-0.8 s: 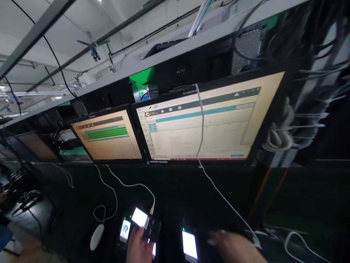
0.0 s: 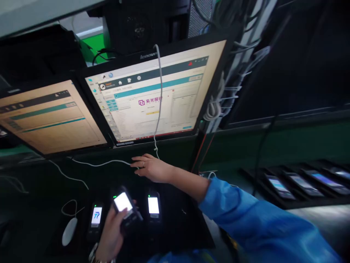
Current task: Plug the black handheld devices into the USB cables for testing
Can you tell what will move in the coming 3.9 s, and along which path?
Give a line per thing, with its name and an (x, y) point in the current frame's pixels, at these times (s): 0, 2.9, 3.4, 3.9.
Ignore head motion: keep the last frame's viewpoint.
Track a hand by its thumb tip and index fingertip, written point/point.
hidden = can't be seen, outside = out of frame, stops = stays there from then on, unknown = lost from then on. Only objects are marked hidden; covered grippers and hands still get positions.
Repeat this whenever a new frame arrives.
black barcode scanner: hidden (219, 203) (221, 204) (229, 202)
white USB cable: (104, 163) hidden (93, 170) (93, 170)

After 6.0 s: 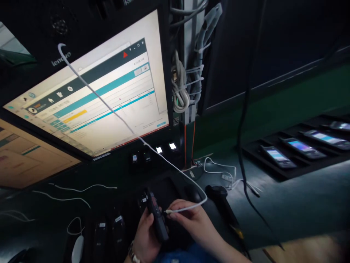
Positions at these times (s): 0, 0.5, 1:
black handheld device: (157, 217) (153, 229) (152, 229)
white USB cable: (137, 137) (124, 151) (127, 148)
left hand: (152, 214)/(153, 203) (146, 216)/(155, 211) (151, 220)/(157, 218)
right hand: (169, 215)/(171, 215) (171, 229)/(170, 229) (170, 236)/(170, 236)

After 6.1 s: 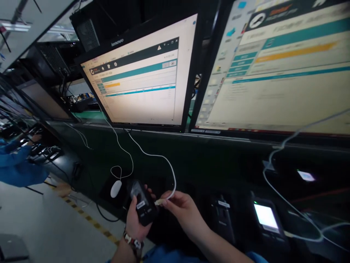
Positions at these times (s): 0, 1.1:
left hand: (137, 194)/(144, 188) (147, 201)/(143, 193)

